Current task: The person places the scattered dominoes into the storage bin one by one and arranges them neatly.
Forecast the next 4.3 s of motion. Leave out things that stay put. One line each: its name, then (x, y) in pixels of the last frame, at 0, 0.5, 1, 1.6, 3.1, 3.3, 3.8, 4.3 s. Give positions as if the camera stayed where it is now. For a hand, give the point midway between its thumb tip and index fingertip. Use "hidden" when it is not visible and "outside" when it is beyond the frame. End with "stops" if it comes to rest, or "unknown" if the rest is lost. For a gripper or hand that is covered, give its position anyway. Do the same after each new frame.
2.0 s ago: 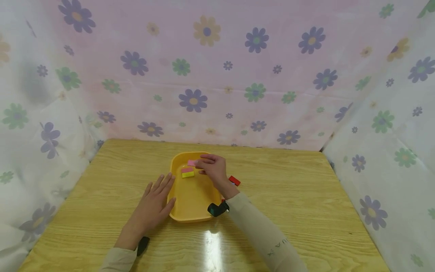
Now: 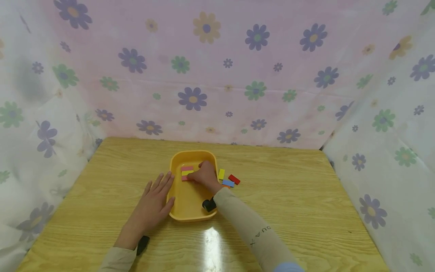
right hand: (189, 171) (189, 171) (188, 173) (187, 177) (231, 170) (234, 175) (233, 181) (230, 181)

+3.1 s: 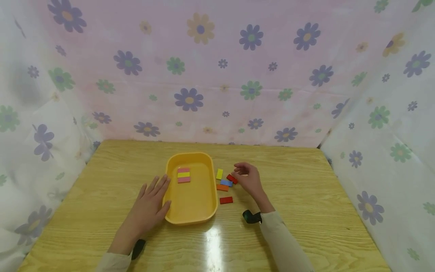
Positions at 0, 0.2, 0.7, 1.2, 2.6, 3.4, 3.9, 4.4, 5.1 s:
red domino: (232, 179) (232, 179) (232, 179) (232, 179) (234, 178) (238, 183) (235, 189) (233, 191) (226, 193)
right hand: (228, 170) (232, 175) (231, 180) (228, 181) (229, 180) (233, 184) (231, 189) (230, 189) (226, 189)

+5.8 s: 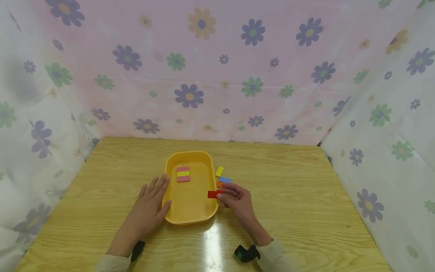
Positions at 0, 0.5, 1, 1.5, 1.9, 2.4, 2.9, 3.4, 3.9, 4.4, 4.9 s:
red domino: (215, 194) (203, 193) (192, 186) (185, 173) (182, 168) (183, 176) (187, 188) (187, 186) stops
right hand: (216, 190) (204, 188) (193, 181) (186, 169) (183, 165) (183, 170) (186, 181) (188, 180) (188, 179) (186, 182) (185, 184)

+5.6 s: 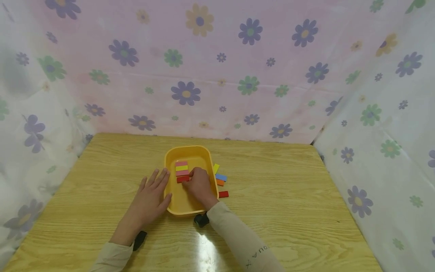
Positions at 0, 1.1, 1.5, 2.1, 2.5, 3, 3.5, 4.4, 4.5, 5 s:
red domino: (223, 194) (223, 194) (223, 194) (223, 194) (223, 194) (223, 194) (223, 194) (228, 191) (229, 190) (231, 185)
right hand: (181, 180) (184, 179) (187, 182) (210, 174) (226, 182) (224, 189) (219, 193) (224, 193) (225, 192) (225, 187)

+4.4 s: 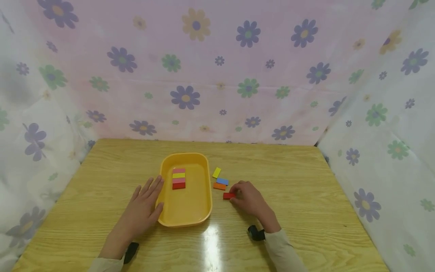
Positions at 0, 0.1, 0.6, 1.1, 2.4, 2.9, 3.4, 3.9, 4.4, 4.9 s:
red domino: (229, 196) (230, 194) (231, 190) (231, 181) (214, 191) (201, 192) (184, 177) (177, 176) (183, 194) (183, 192)
right hand: (226, 197) (226, 196) (227, 191) (231, 181) (218, 186) (204, 187) (186, 172) (177, 168) (184, 188) (183, 186)

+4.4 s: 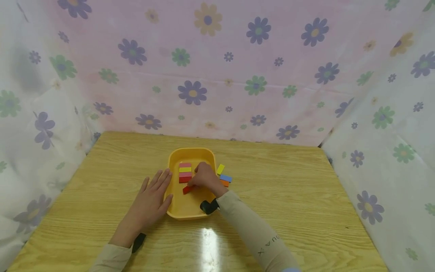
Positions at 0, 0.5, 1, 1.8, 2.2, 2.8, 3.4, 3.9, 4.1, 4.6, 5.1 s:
right hand: (188, 183) (187, 181) (187, 177) (188, 175) (189, 171) (198, 159) (222, 169) (228, 176) (228, 178) (225, 178) (223, 179)

